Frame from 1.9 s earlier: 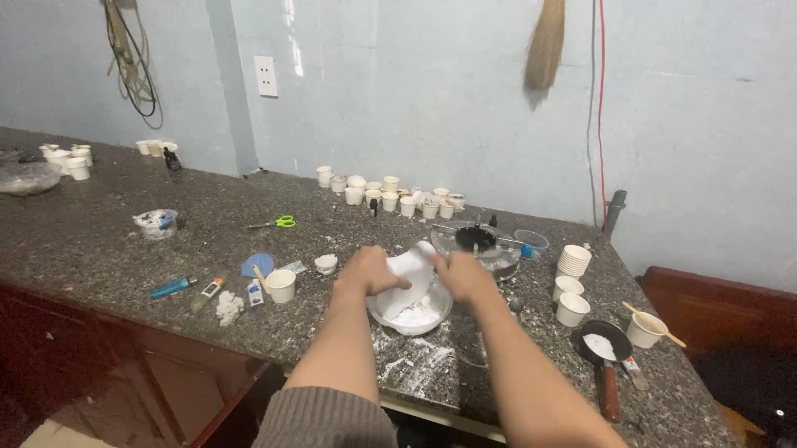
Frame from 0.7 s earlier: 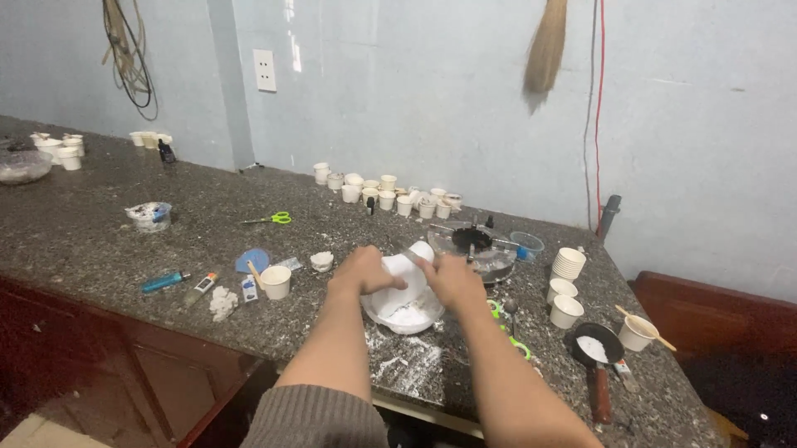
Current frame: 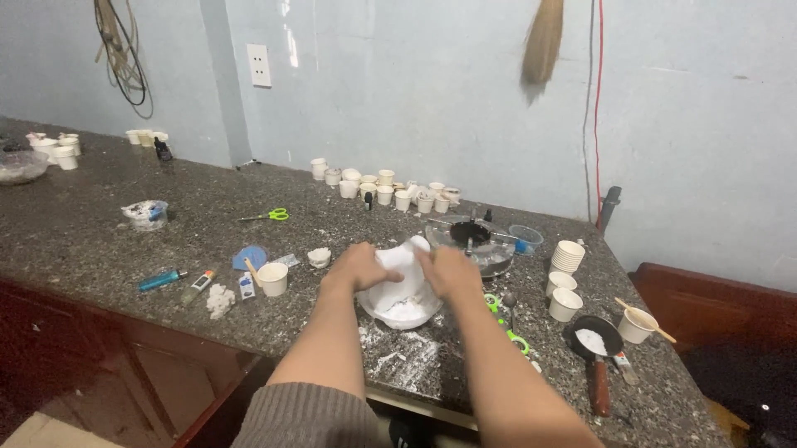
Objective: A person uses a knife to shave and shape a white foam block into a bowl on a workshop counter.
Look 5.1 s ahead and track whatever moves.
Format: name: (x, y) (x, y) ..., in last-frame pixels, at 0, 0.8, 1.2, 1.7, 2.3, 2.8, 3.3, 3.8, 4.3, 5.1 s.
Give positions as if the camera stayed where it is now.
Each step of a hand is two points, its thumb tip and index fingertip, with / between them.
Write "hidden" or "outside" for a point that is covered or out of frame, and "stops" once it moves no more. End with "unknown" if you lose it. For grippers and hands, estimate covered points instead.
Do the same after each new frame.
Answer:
knife with orange handle: (421, 253) (414, 259) (417, 261) (424, 273) (424, 270) (424, 269) (420, 262) (418, 257) stops
right hand: (413, 251)/(425, 280) (405, 254)/(432, 248) (413, 261)/(422, 254) (406, 265)/(412, 254) (408, 262)/(418, 255) (413, 267)/(425, 253) (412, 260)/(418, 249) stops

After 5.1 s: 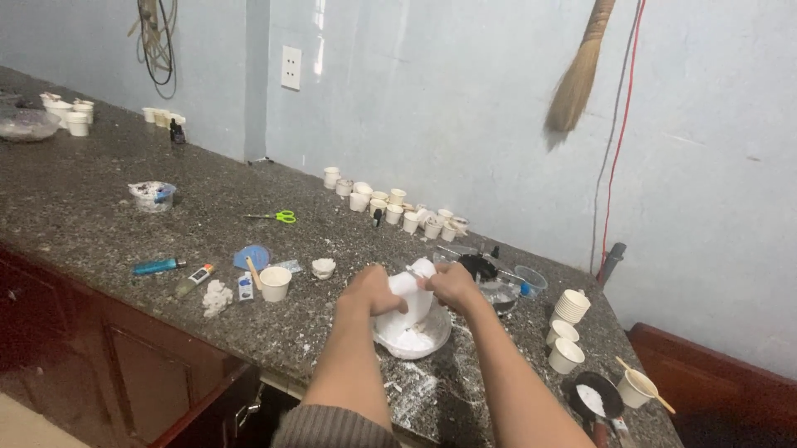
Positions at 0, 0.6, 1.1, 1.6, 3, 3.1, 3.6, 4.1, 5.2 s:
knife with orange handle: (421, 279) (425, 278) (429, 282) (436, 285) (475, 282) (455, 277) (432, 290) (445, 281) (456, 281)
right hand: (423, 283)/(427, 271) (424, 277)/(428, 268) (424, 288)/(435, 293) (429, 288)/(448, 307) (473, 292)/(470, 304) (456, 280)/(448, 290) (435, 298)/(436, 324) (451, 293)/(450, 314) (453, 285)/(458, 305)

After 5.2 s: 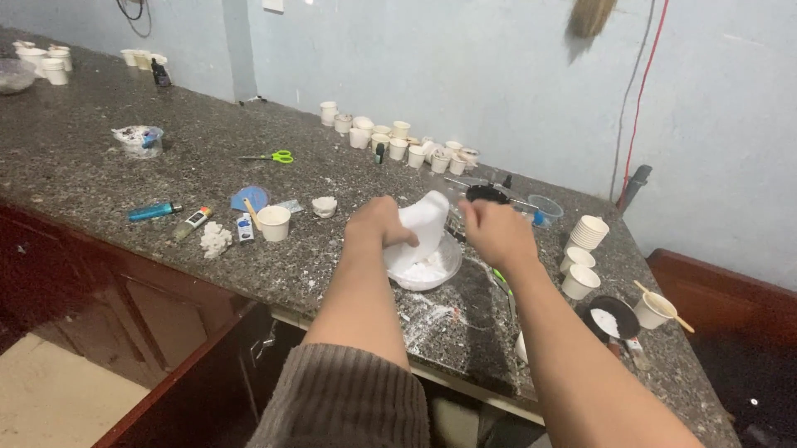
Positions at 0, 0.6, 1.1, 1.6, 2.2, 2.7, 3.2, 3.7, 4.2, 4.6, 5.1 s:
knife with orange handle: (463, 205) (467, 174) (449, 216) (459, 202) (439, 213) (428, 212) (435, 212) (438, 217) (448, 206) (466, 194) (469, 166)
right hand: (460, 209)/(466, 231) (469, 182)/(471, 212) (457, 228)/(460, 252) (452, 202)/(457, 232) (446, 207)/(459, 246) (432, 214)/(451, 241) (439, 212)/(458, 238) (439, 223)/(452, 254) (440, 208)/(456, 238) (466, 198)/(475, 231) (480, 164)/(476, 214)

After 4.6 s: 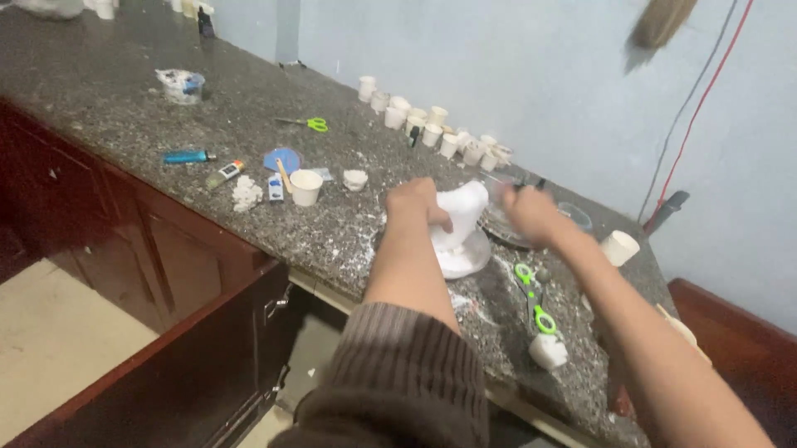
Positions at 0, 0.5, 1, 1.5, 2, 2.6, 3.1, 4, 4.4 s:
knife with orange handle: (502, 188) (512, 159) (473, 207) (476, 203) (499, 159) (474, 211) (503, 181) (481, 203) (486, 200)
right hand: (501, 193)/(504, 228) (524, 159)/(511, 210) (473, 218)/(487, 245) (475, 200)/(490, 241) (509, 160)/(500, 213) (475, 219)/(476, 242) (505, 178)/(504, 206) (476, 216)/(486, 236) (484, 221)/(492, 229)

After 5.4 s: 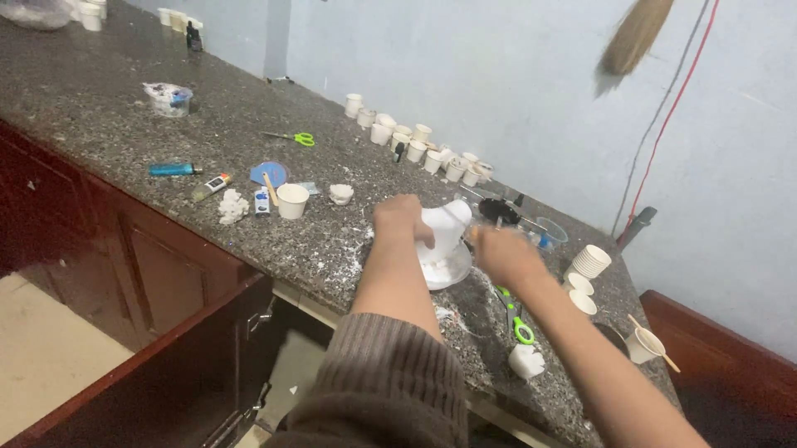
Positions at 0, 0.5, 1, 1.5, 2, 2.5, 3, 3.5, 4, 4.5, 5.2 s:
knife with orange handle: (467, 229) (488, 197) (470, 213) (476, 213) (483, 205) (455, 221) (486, 193) (466, 223) (456, 217) (479, 211) (467, 221)
right hand: (474, 246)/(482, 257) (477, 209)/(480, 235) (464, 219)/(468, 241) (470, 218)/(479, 236) (478, 212)/(475, 248) (462, 229)/(464, 266) (493, 203)/(492, 241) (464, 236)/(475, 267) (456, 224)/(468, 261) (483, 212)/(492, 255) (469, 225)/(487, 264)

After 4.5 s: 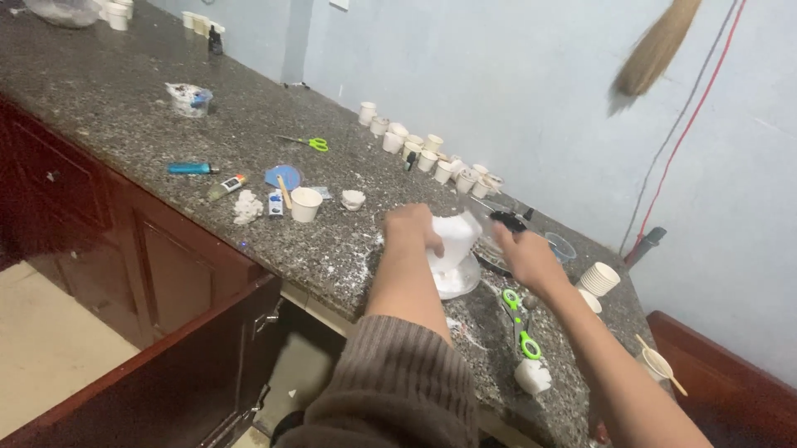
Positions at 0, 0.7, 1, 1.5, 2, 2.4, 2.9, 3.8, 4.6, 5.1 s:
knife with orange handle: (491, 224) (478, 233) (455, 224) (472, 231) (499, 232) (494, 230) (471, 238) (463, 236) (462, 246) (463, 243)
right hand: (495, 225)/(502, 269) (480, 238)/(497, 278) (459, 222)/(475, 265) (479, 236)/(491, 273) (502, 238)/(518, 276) (497, 234)/(510, 273) (476, 245)/(474, 280) (467, 240)/(461, 270) (466, 236)/(462, 260) (465, 230)/(463, 253)

